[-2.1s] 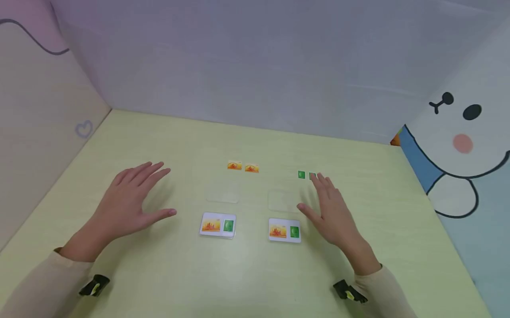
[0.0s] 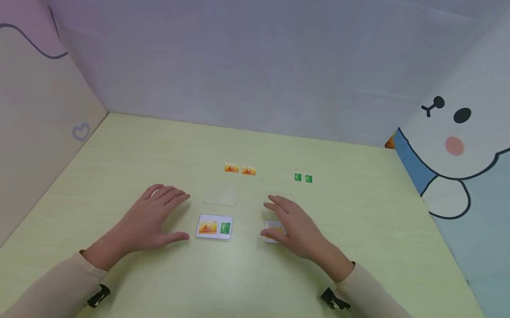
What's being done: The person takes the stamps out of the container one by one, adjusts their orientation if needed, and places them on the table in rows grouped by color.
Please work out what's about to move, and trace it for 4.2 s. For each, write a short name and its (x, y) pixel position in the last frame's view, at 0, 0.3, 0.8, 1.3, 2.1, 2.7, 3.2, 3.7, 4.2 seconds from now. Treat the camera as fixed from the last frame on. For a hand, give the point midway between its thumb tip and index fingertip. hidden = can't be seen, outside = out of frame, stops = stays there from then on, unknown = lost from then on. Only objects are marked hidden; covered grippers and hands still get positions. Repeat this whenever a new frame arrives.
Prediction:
left hand: (187, 217) (189, 218) (193, 222) (198, 223) (201, 227) stops
right hand: (262, 219) (260, 221) (255, 224) (250, 225) (241, 223) (233, 223) (226, 223) (222, 224) (221, 224)

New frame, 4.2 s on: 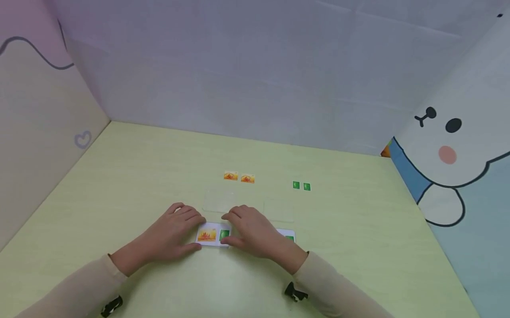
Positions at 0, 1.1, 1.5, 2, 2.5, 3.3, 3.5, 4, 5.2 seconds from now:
right hand: (220, 230) (216, 230) (213, 231) (212, 232) (210, 232) stops

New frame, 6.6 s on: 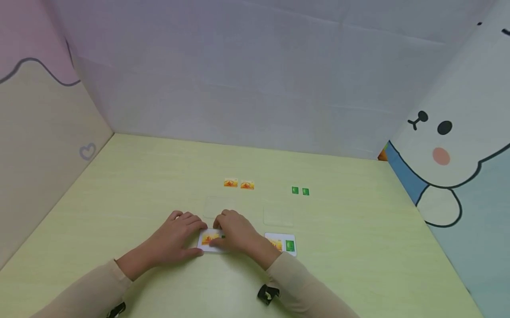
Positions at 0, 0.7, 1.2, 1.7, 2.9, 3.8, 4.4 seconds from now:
right hand: (212, 237) (215, 237) (215, 236) (215, 233) (216, 232) (219, 226) (219, 226)

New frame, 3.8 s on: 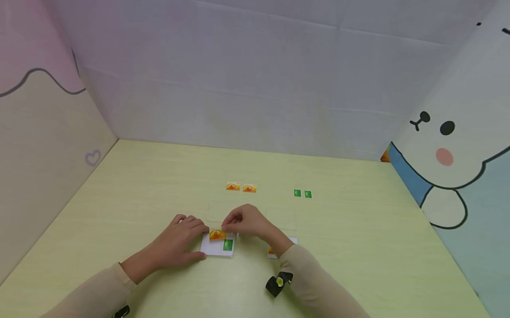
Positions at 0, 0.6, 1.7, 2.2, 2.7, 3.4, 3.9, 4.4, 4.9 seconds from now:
orange and yellow stamp: (218, 234) (218, 234) (220, 228) (222, 222) (224, 216) (223, 212) (224, 209) (224, 206) (223, 202)
right hand: (222, 230) (222, 229) (224, 221) (226, 216) (227, 211) (227, 208) (227, 205) (227, 201) (227, 198)

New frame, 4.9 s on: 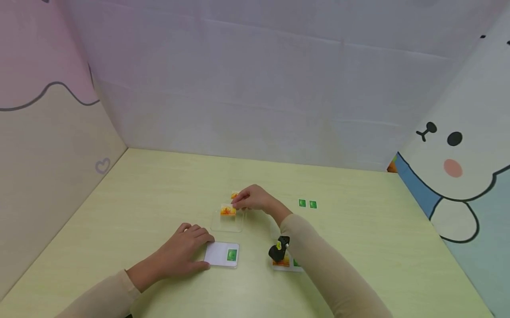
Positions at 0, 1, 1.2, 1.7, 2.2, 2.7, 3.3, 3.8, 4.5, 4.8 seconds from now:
orange and yellow stamp: (228, 210) (228, 204) (227, 203) (227, 201) (224, 199) (224, 194) stops
right hand: (231, 206) (231, 200) (231, 199) (231, 198) (228, 195) (227, 190) stops

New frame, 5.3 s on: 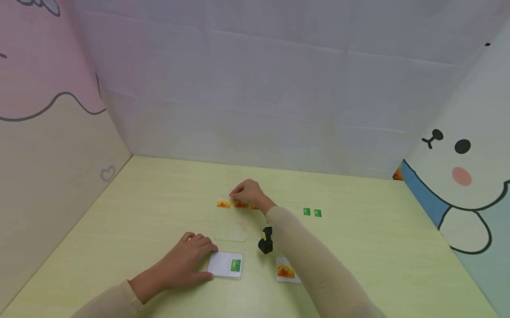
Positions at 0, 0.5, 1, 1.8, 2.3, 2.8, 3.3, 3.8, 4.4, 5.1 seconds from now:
right hand: (229, 197) (235, 201) (236, 205) (236, 210) (238, 213) (237, 218) (237, 227) (237, 235) (237, 244) (237, 256)

